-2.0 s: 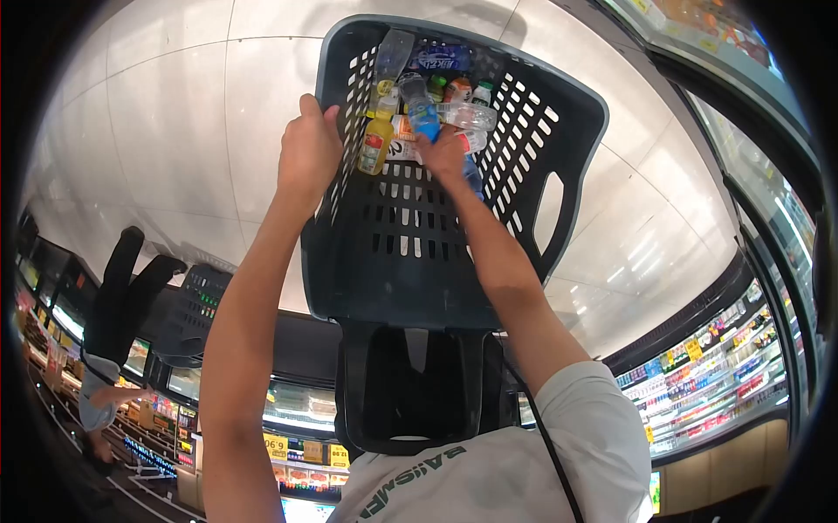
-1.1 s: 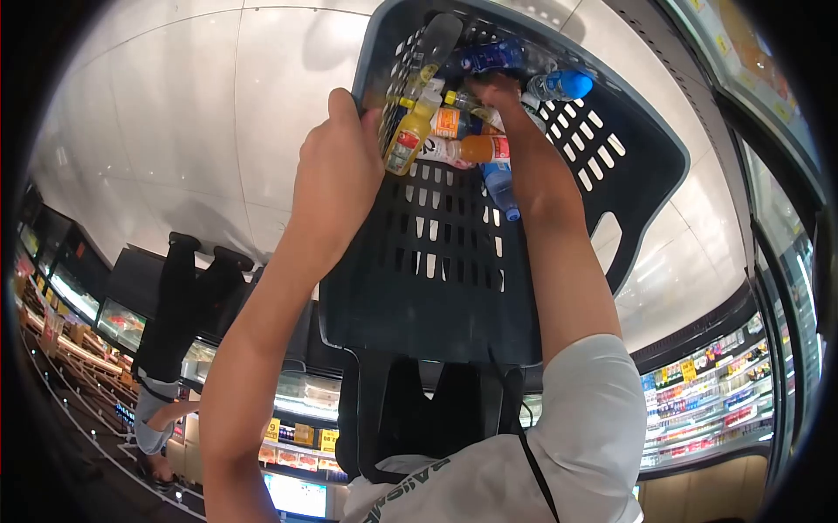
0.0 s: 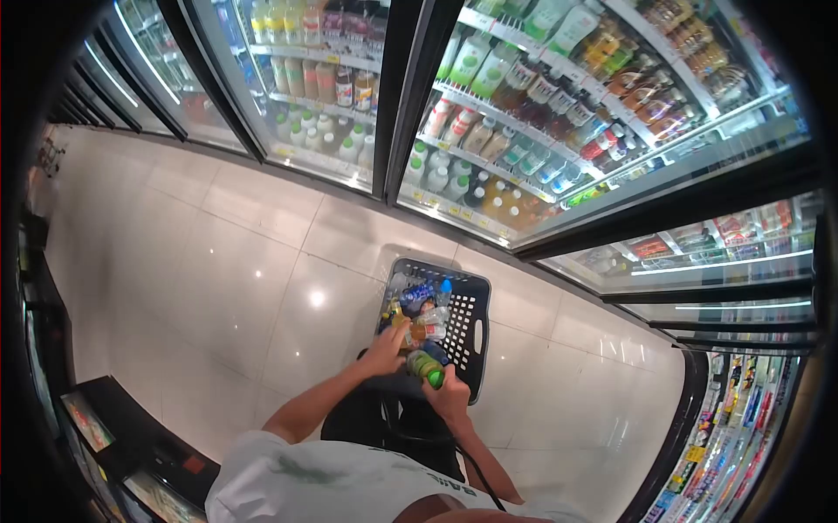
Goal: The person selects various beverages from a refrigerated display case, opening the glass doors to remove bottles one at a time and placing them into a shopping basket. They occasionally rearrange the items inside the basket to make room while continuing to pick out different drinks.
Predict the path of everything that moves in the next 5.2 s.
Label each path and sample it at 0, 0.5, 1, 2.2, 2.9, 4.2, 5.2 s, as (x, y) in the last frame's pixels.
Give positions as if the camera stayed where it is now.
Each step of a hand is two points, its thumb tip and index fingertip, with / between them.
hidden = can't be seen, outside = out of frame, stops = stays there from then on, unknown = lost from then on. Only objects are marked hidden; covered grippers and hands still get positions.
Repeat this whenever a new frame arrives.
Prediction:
black-framed glass fridge door: (550, 98) (550, 98) (550, 98) (664, 72) (626, 27) (491, 160) (491, 160)
green tea bottle with green cap: (426, 367) (411, 433) (354, 385) (291, 34) outside hidden hidden
left hand: (405, 360)/(406, 324) (416, 429)/(402, 394) (378, 391)/(349, 357) (330, 52)/(308, 3) outside (237, 302)/(236, 309) (254, 300)/(255, 298)
right hand: (425, 381)/(442, 375) (402, 443)/(413, 420) (488, 334)/(510, 290) (434, 64)/(466, 41) (441, 55)/(480, 45) (454, 335)/(461, 329) (423, 428)/(427, 431)

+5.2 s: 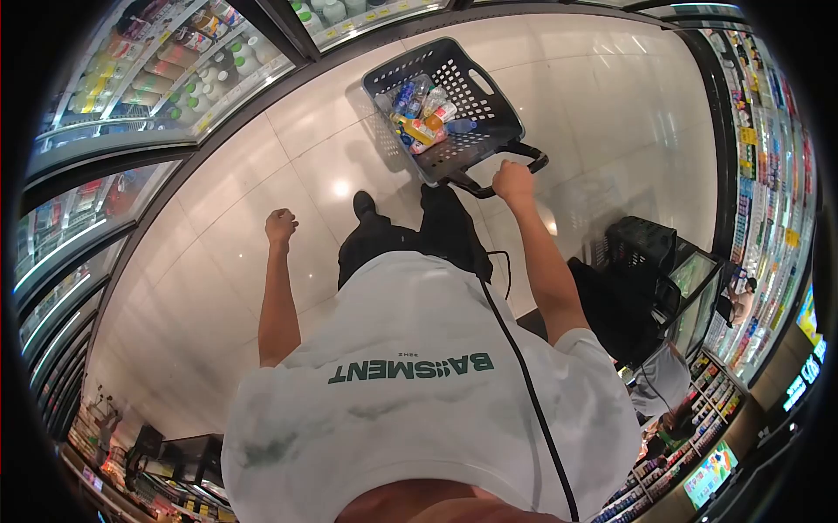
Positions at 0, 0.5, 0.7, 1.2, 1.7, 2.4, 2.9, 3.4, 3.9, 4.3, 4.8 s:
yellow drink bottle with red label: (416, 131) (416, 131) (416, 126) (418, 98) hidden hidden hidden hidden (404, 74) hidden hidden
clear bottle with yellow cap: (436, 99) (436, 99) (436, 99) (436, 99) (431, 103) (423, 114) (404, 105) stops
orange juice bottle with white label: (441, 115) (441, 115) (441, 115) (441, 115) (441, 115) (439, 116) (437, 117) (422, 91) (427, 129) stops
left hand: (288, 211)/(289, 210) (388, 80)/(359, 91) (378, 92)/(359, 80) (376, 94)/(358, 82) (376, 93)/(360, 79) stops
right hand: (500, 173)/(505, 173) (436, 129)/(441, 123) (426, 133)/(432, 117) (418, 104)/(425, 112) (430, 105)/(421, 94) (427, 114)/(427, 116) (447, 120)/(443, 113) (423, 97)/(427, 92) (436, 128)/(438, 125) (435, 130)/(440, 129) (437, 141)/(434, 131)

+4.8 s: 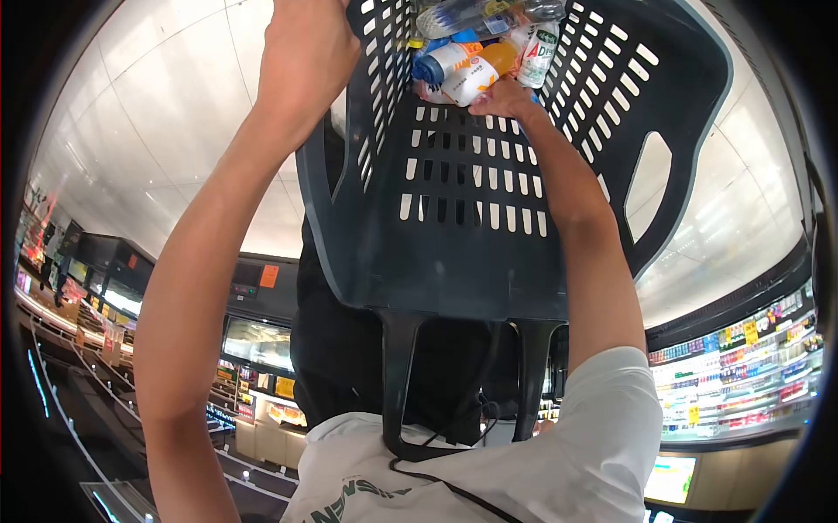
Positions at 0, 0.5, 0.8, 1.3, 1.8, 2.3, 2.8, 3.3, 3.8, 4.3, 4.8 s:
dark gray wheeled shopping basket: (491, 146) (484, 159) (487, 160) (481, 154) (461, 149) (478, 152) (503, 172) stops
green juice bottle with white label: hidden hidden hidden (460, 84) (456, 119) (442, 230) outside outside outside hidden hidden
orange juice bottle with white label: (479, 73) (479, 73) (473, 44) (514, 65) (524, 61) stops
pink and white drink bottle: (449, 95) (456, 102) (473, 79) (479, 25) outside stops
left hand: (335, 2)/outside (333, 5)/outside (335, 8)/outside (335, 11)/outside (338, 8)/outside (332, 22)/outside (242, 190)/(214, 118) outside/(138, 501) outside unknown
right hand: (472, 114)/(485, 82) (478, 118)/(487, 90) (496, 94)/(507, 71) (498, 109)/(506, 113) (445, 88)/(448, 80) (441, 97)/(446, 83) outside/(477, 485) outside/(196, 514) outside unknown

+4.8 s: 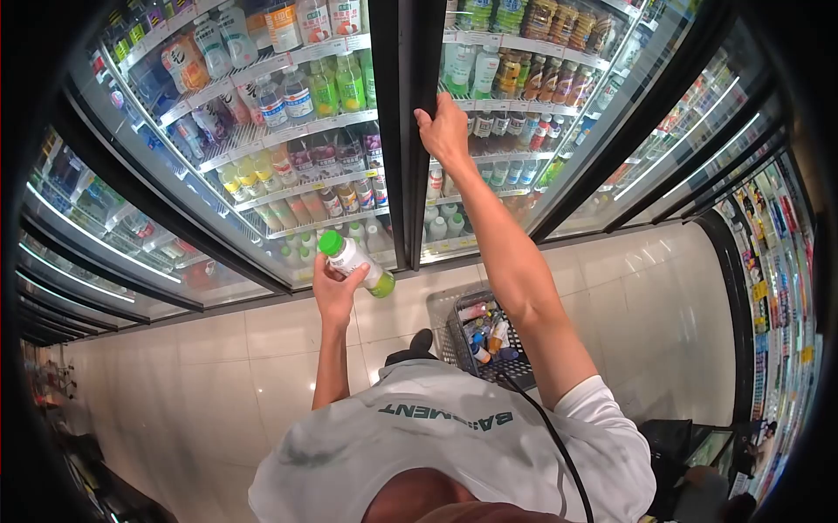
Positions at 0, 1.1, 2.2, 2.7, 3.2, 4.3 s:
dark gray wheeled shopping basket: (490, 335) (490, 335) (490, 335) (490, 335) (509, 342) (514, 342)
black-framed glass fridge door: (517, 85) (624, 108) (522, 130) (516, 120) stops
green juice bottle with white label: (355, 263) (454, 66) (465, 72) stops
left hand: (366, 265)/(343, 248) (464, 71)/(444, 60) (369, 373)/(364, 373) (378, 450)/(372, 452) (369, 437)/(369, 434) (468, 417)/(462, 413)
right hand: (420, 112)/(436, 102) (501, 217)/(511, 204) (482, 292)/(486, 264) (521, 384)/(524, 378) (495, 416)/(495, 415) (562, 390)/(564, 390)

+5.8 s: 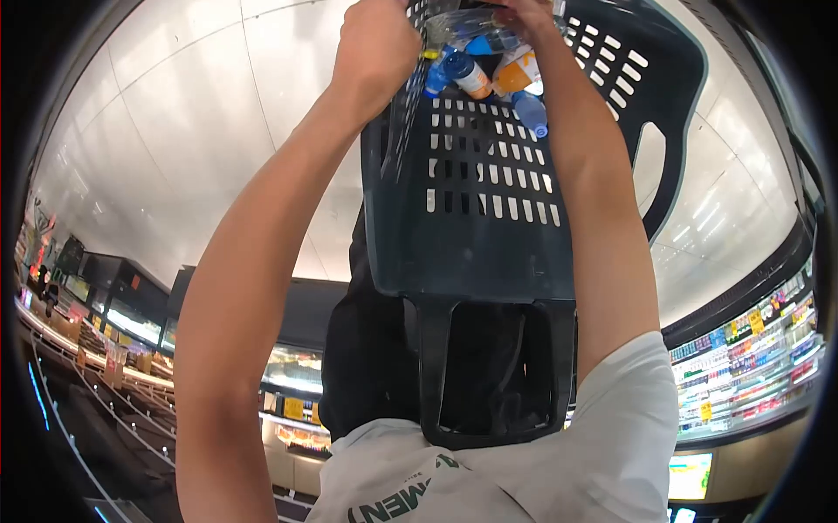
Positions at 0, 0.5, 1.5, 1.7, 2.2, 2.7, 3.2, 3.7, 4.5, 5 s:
dark gray wheeled shopping basket: (504, 137) (525, 123) (527, 123) (521, 128) (530, 128) (538, 116) (534, 110) (531, 115) (526, 132) (526, 118)
clear bottle with yellow cap: (465, 24) (465, 24) (465, 24) (465, 24) (465, 24) (465, 24) (460, 48) (511, 56) (561, 57) (561, 57)
orange juice bottle with white label: (517, 73) (517, 73) (546, 65) (547, 65) (489, 111) hidden hidden hidden (511, 122) (511, 122)
left hand: (398, 8)/outside outside outside outside outside outside stops
right hand: outside (492, 83)/(501, 89) (522, 69)/(535, 79) (522, 64)/(531, 77) (486, 130)/(500, 126) (477, 57)/(490, 54) (436, 40)/(464, 34) (498, 58)/(523, 61) (479, 91)/(496, 92) (449, 47)/(478, 33)

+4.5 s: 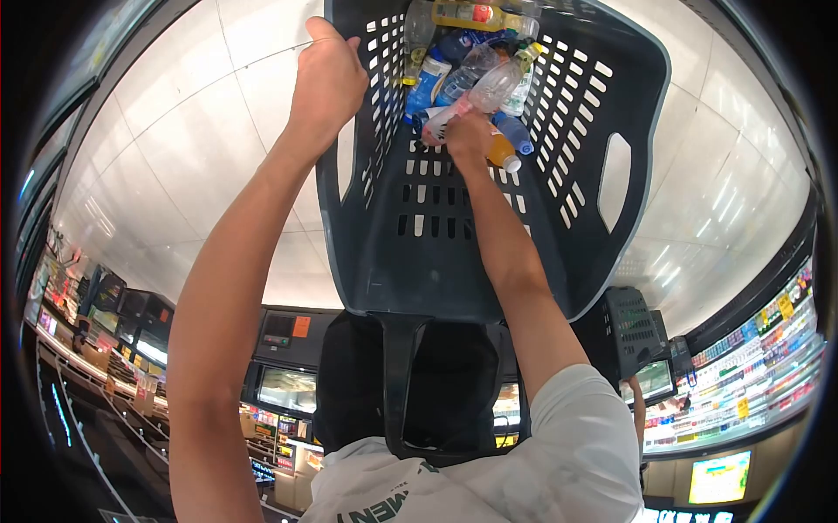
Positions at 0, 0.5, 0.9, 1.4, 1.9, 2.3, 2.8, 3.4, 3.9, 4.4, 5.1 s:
dark gray wheeled shopping basket: (478, 154) (475, 141) (475, 137) (470, 145) (479, 150) (495, 180) (495, 180) (529, 219) (536, 226) (568, 255) (568, 255)
blue and white milk tea bottle: (427, 85) (417, 91) (413, 90) (418, 97) (450, 160) (528, 499) outside (659, 522) hidden hidden (721, 473)
left hand: (357, 38)/(330, 44) (354, 38)/(328, 44) (350, 45)/(329, 44) (356, 43)/(330, 42) (355, 55)/(330, 34) (281, 282)/(284, 267) (313, 393)/(306, 379) (447, 456)/(439, 456) (495, 426)/(483, 415) unknown
right hand: (450, 117)/(469, 115) (417, 78)/(444, 58) (420, 84)/(429, 63) (437, 82)/(435, 72) (431, 171)/(466, 132) (519, 496)/(564, 453) outside/(548, 495) (661, 518)/(663, 499) outside unknown

